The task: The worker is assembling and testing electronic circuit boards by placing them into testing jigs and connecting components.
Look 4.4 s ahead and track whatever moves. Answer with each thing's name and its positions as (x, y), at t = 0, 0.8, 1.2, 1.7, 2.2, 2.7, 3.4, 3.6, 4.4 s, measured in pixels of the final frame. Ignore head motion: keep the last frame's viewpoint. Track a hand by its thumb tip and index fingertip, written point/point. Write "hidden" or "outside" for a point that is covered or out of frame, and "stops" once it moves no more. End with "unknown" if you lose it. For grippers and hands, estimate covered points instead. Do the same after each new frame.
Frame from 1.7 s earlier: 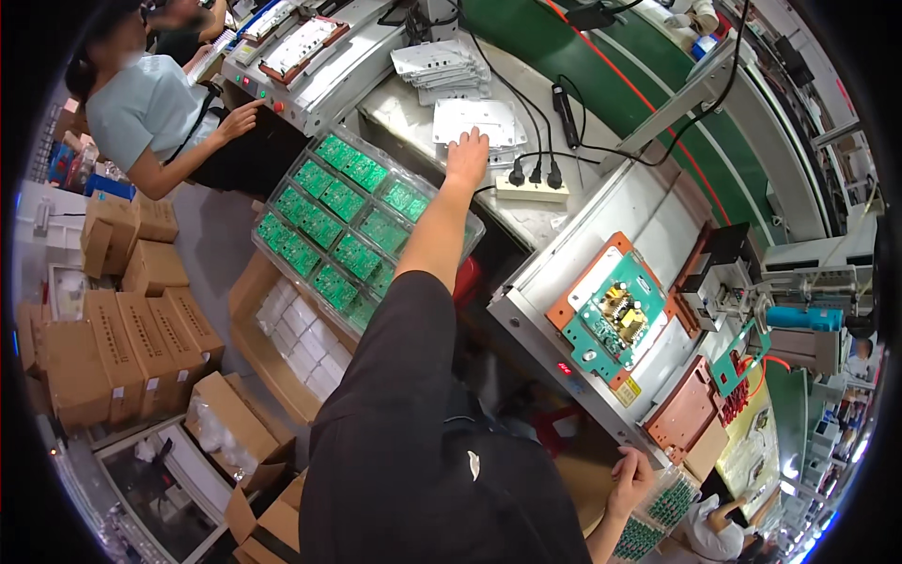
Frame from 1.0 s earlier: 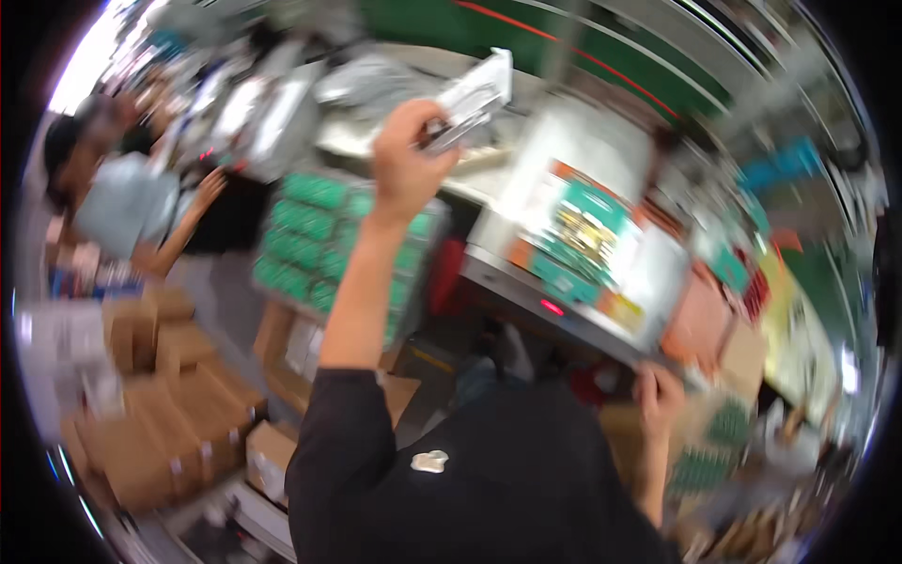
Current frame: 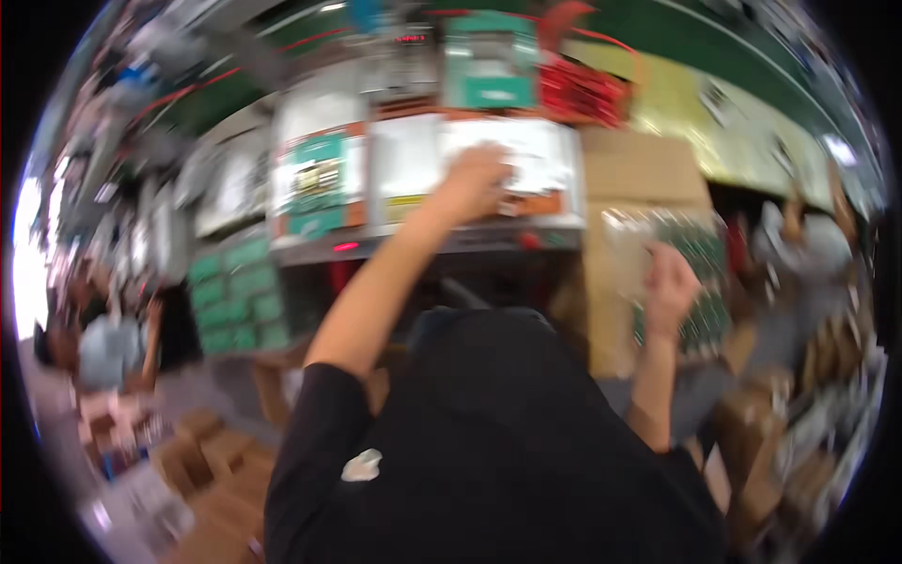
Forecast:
white plastic housing panel: (505, 155) (470, 147) (501, 158) (504, 160) (517, 159) stops
narrow green circuit board: hidden (631, 267) (654, 266) (660, 264) (537, 155) (506, 170) (524, 182) stops
teal hinged jig lid: (490, 61) (490, 61) (490, 61) (490, 61) (490, 61) (490, 61) (507, 71) (528, 66) (504, 155)
left hand: (509, 193)/(510, 178) (481, 173)/(491, 154) (467, 168)/(475, 152) (534, 177)/(538, 158) (507, 148)/(514, 133) (480, 173)/(478, 166) (522, 221)/(515, 206) (535, 222)/(527, 211) (535, 205)/(538, 198)
right hand: (663, 251)/(649, 246) (642, 287)/(648, 282) (657, 283)/(664, 275) (662, 280)/(668, 272) (561, 176)/(564, 172) (533, 177)/(536, 165) (521, 40)/(522, 19) (535, 15)/(536, 1) (584, 218)/(559, 197)

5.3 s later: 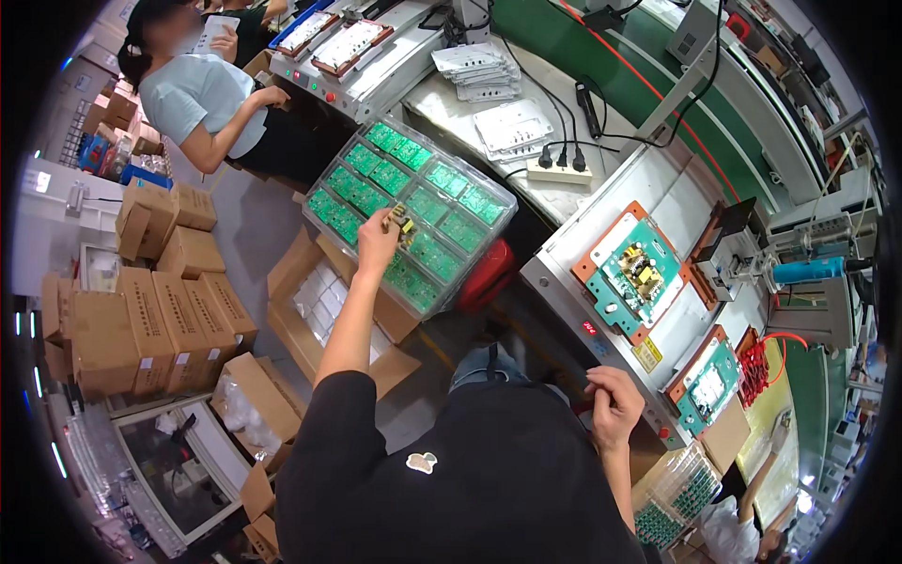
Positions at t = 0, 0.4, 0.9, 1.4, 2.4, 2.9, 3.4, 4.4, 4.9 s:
power board with yellow transformer: (400, 226) (596, 401) (654, 431) (675, 421) (605, 330) (588, 304) (586, 308) (614, 334) (616, 336)
left hand: (394, 224)/(390, 213) (597, 345)/(611, 347) (646, 387)/(648, 376) (638, 390)/(650, 371) (495, 199)/(493, 179) (415, 52)/(396, 43) (474, 118)/(469, 100) (536, 161)/(543, 149) (548, 173)/(556, 163)
right hand: (602, 385)/(594, 378) (601, 382)/(606, 349) (631, 415)/(647, 395) (649, 406)/(663, 390) (624, 365)/(628, 332) (624, 355)/(624, 325) (621, 359)/(625, 327) (626, 366)/(637, 332) (629, 368)/(639, 333)

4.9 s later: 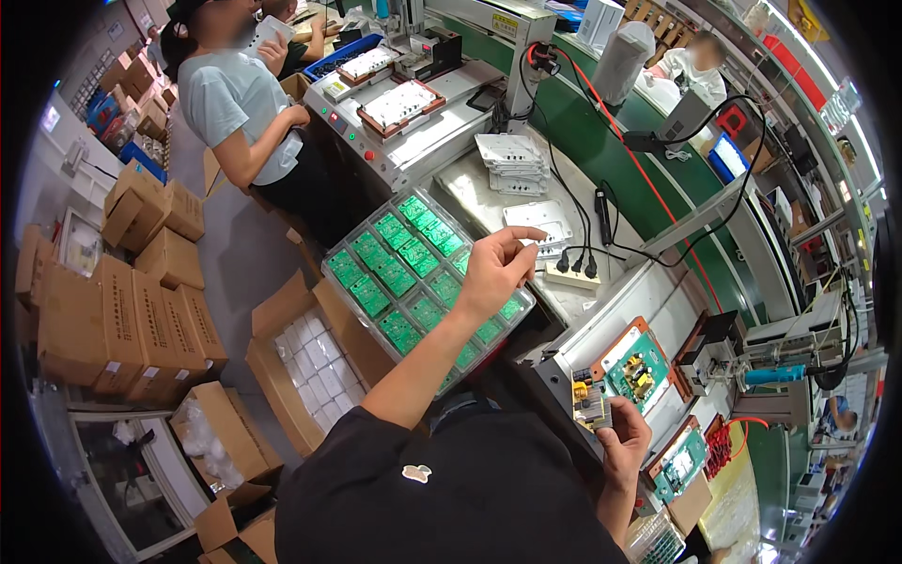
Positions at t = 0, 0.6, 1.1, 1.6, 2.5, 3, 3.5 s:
power board with yellow transformer: (589, 400) (594, 408) (598, 415) (698, 515) (687, 474) (694, 465) (694, 465)
left hand: (535, 249)/(544, 241) (536, 254)/(546, 247) (501, 214)/(503, 188) (573, 468)/(604, 454) (605, 427)/(622, 413) (613, 427)/(626, 417) (495, 280)/(487, 269)
right hand: (596, 431)/(607, 400) (595, 434)/(607, 404) (597, 436)/(607, 407) (592, 492)/(613, 472) (623, 447)/(637, 434) (639, 459)/(654, 446) (638, 449)/(634, 444)

